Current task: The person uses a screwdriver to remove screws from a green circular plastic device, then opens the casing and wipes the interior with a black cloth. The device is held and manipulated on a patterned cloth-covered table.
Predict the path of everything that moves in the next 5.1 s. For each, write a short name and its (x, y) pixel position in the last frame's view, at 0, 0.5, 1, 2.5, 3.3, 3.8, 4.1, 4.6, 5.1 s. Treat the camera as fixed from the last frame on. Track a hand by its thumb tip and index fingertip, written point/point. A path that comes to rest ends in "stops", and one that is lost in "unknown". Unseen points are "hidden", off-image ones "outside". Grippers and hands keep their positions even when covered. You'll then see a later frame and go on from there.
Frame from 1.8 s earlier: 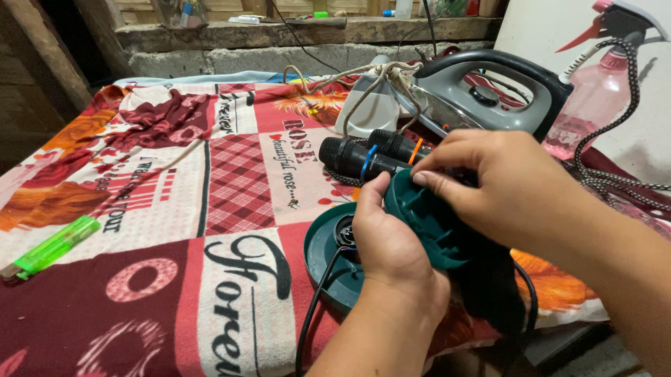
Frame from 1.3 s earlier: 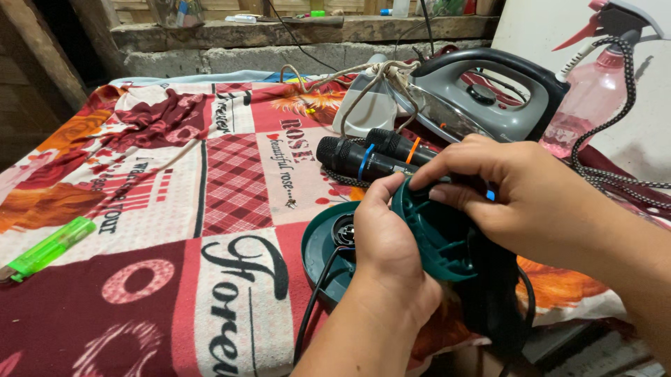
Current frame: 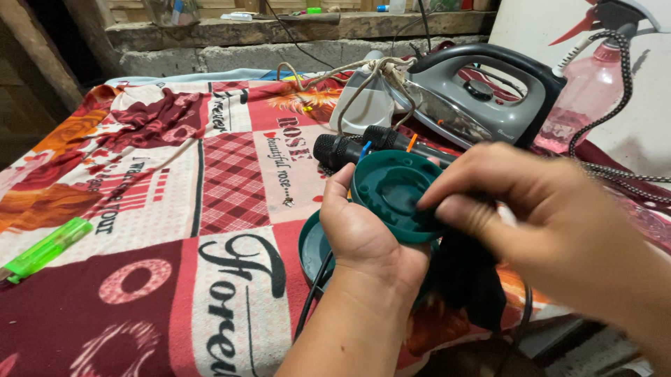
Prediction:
small green round plastic cover: (401, 196) (390, 186) (374, 203) (382, 186) (382, 184) (389, 186) (382, 183) (390, 183) (398, 197)
black cloth: (467, 267) (465, 274) (452, 290) (458, 304) (456, 274) (454, 300) (456, 276) (465, 258) (477, 234)
left hand: (349, 163)/(390, 147) (334, 150)/(377, 143) (328, 171)/(358, 163) (348, 166)/(364, 144) (322, 164)/(362, 142) (348, 163)/(370, 143) (333, 159)/(364, 145) (336, 158)/(370, 141) (341, 160)/(382, 149)
right hand: (451, 208)/(435, 198) (433, 216)/(426, 210) (413, 239)/(404, 227) (422, 235)/(418, 227) (436, 195)/(438, 191) (428, 237)/(438, 236) (437, 216)/(435, 216) (453, 198)/(431, 189) (480, 153)/(467, 150)

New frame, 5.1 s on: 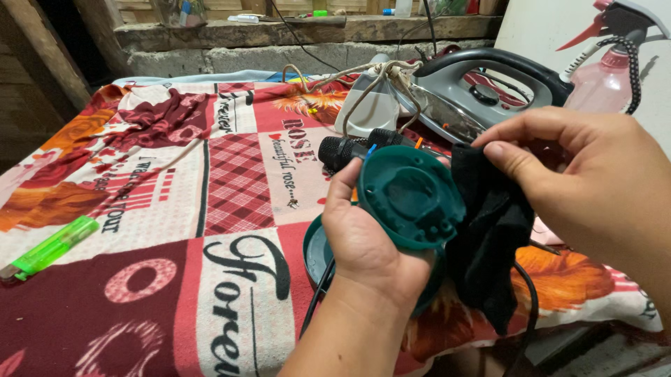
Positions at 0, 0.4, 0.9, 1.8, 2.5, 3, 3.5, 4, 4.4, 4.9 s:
small green round plastic cover: (411, 197) (424, 198) (416, 199) (484, 206) (438, 196) (452, 204) (454, 208) (455, 214) (449, 218) (444, 218)
black cloth: (490, 236) (486, 234) (474, 274) (517, 280) (524, 234) (530, 263) (517, 280) stops
left hand: (355, 159)/(396, 149) (378, 154)/(416, 158) (380, 158)/(413, 162) (539, 228)/(455, 124) (395, 158)/(463, 186) (405, 174)/(480, 172) (418, 175)/(478, 172) (414, 184)/(468, 178) (408, 183)/(462, 185) (397, 187)/(461, 177)
right hand: (494, 154)/(480, 152) (484, 158)/(469, 156) (439, 216)/(439, 205) (515, 162)/(483, 171) (556, 139)/(516, 149) (476, 189)/(471, 175) (469, 204)/(475, 181) (471, 217)/(476, 194) (463, 207)/(462, 182) (459, 215)/(457, 190)

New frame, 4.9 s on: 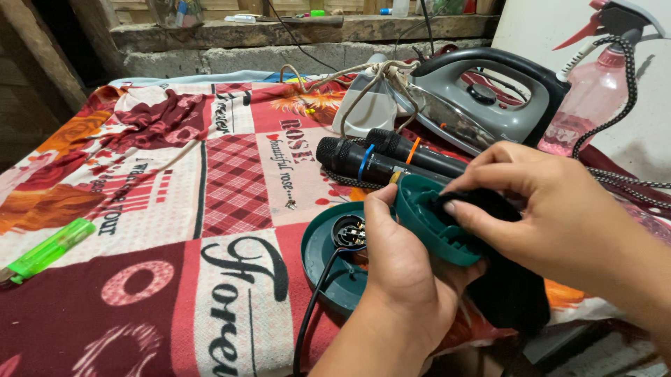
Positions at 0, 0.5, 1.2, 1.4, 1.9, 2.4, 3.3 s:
small green round plastic cover: (437, 220) (441, 223) (440, 225) (435, 215) (426, 211) (453, 198) (441, 206)
black cloth: (508, 278) (509, 285) (514, 296) (518, 270) (503, 278) (501, 260) (499, 275)
left hand: (390, 189)/(454, 179) (399, 191)/(456, 191) (396, 188)/(441, 189) (382, 192)/(434, 183) (377, 171)/(439, 176) (422, 164)/(433, 156) (397, 157)/(449, 173)
right hand: (453, 217)/(451, 192) (451, 214)/(460, 195) (460, 223)/(474, 210) (481, 189)/(474, 189) (464, 224)/(454, 199) (469, 198)/(473, 190) (462, 196)/(463, 185)

